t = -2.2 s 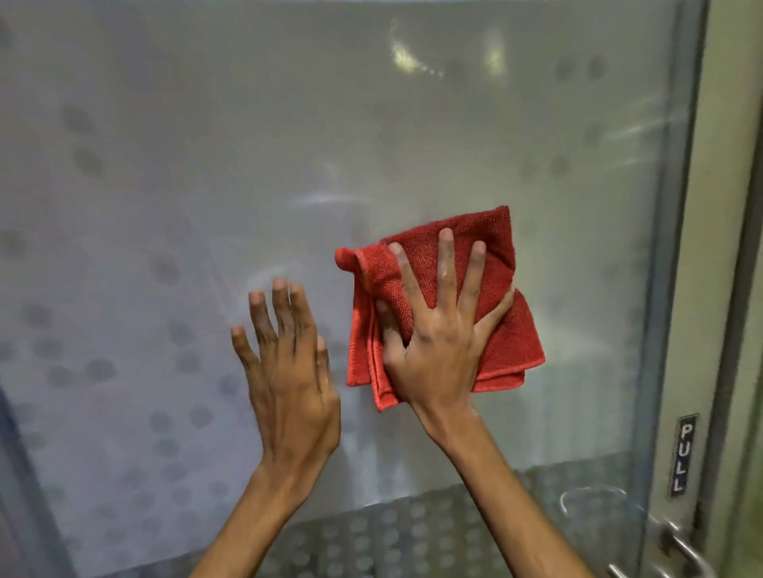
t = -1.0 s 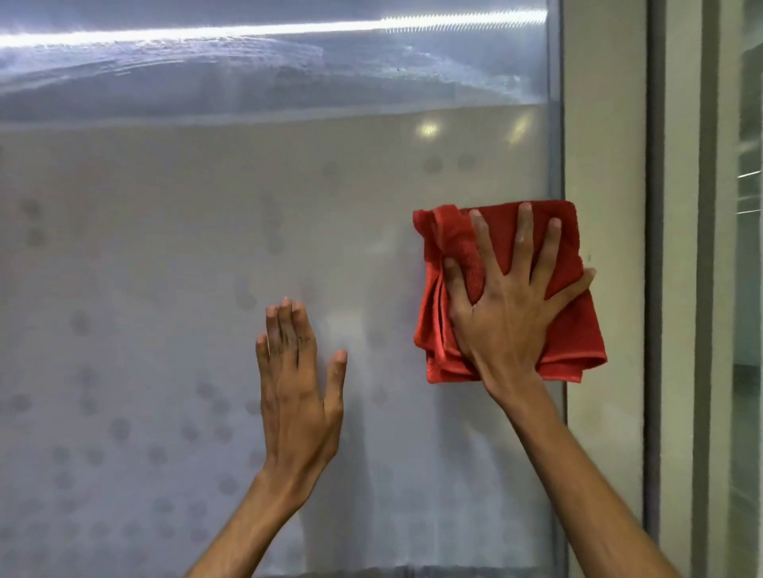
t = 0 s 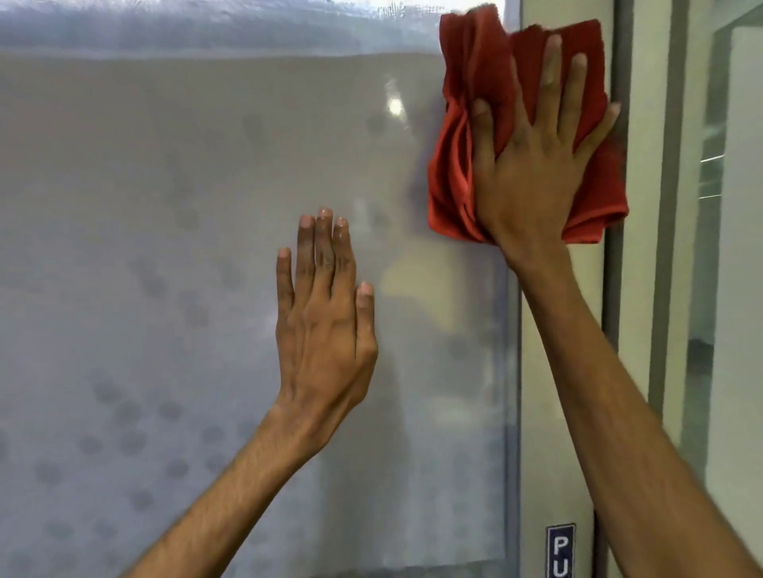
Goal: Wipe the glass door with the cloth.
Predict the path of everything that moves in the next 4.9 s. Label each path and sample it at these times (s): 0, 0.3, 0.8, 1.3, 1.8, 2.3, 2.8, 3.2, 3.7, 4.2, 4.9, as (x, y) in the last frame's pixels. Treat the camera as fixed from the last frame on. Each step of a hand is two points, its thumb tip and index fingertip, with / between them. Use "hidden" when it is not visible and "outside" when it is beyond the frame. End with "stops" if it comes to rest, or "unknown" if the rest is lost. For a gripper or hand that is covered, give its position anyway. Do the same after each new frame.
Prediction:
red cloth: (525, 131) (514, 244) (523, 393) (525, 188) (517, 445) (425, 421) (185, 455) (3, 465) outside outside outside
left hand: (354, 281)/(329, 216) (370, 309)/(356, 243) (353, 383)/(337, 322) (310, 367)/(288, 308) (282, 400)/(244, 346) (181, 413)/(124, 366) outside outside outside outside outside
right hand: (482, 106)/(518, 48) (470, 222)/(512, 165) (477, 364)/(526, 316) (473, 162)/(508, 108) (475, 417)/(512, 367) (381, 380)/(414, 333) (141, 443)/(157, 366) outside outside outside outside

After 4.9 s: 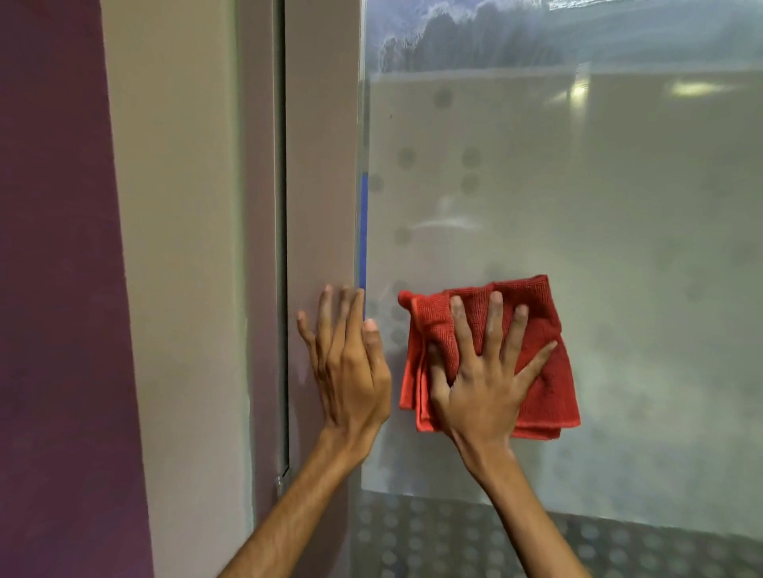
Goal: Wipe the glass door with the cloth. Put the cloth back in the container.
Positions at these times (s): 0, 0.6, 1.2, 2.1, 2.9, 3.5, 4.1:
red cloth: (489, 360) (505, 438) outside hidden hidden hidden hidden
left hand: (363, 320)/(355, 291) (471, 395)/(448, 391) (605, 497)/(587, 475) outside unknown
right hand: (437, 355)/(462, 297) (559, 424)/(596, 387) (653, 572)/(628, 577) unknown

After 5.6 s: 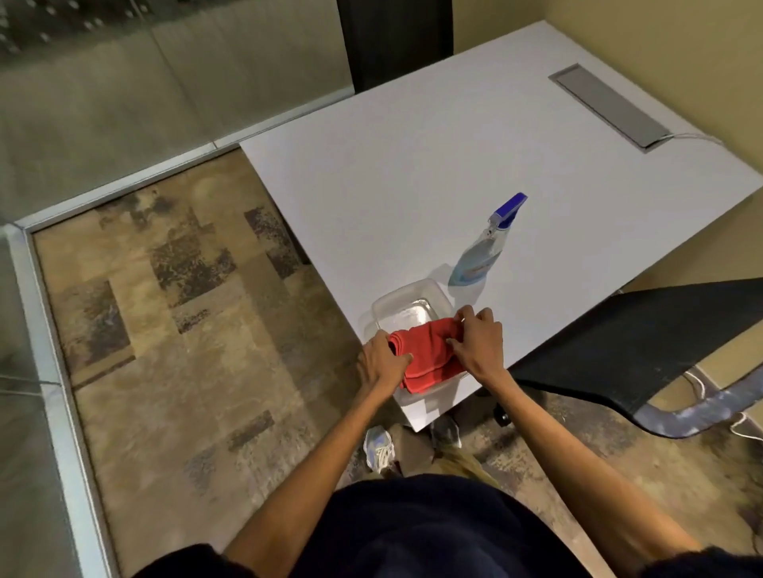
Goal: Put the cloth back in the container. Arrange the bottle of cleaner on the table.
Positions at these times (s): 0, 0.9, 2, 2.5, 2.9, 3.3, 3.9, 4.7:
red cloth: (427, 354) (436, 360) (450, 357) stops
clear spray bottle with blue nozzle: (485, 248) (485, 248) (481, 248) (486, 252) (484, 224) (442, 220) (403, 273) (403, 295)
left hand: (412, 354)/(391, 345) (416, 345)/(385, 337) (496, 251)/(475, 230) (503, 239)/(484, 222) (493, 221)/(484, 207) (470, 200)/(451, 191) (413, 270)/(395, 257) (419, 294)/(402, 282)
right hand: (450, 341)/(459, 323) (450, 347)/(441, 336) (490, 235)/(517, 194) (498, 227)/(513, 198) (507, 195)/(523, 172) (460, 189)/(475, 161) (407, 249)/(421, 213) (408, 281)/(419, 244)

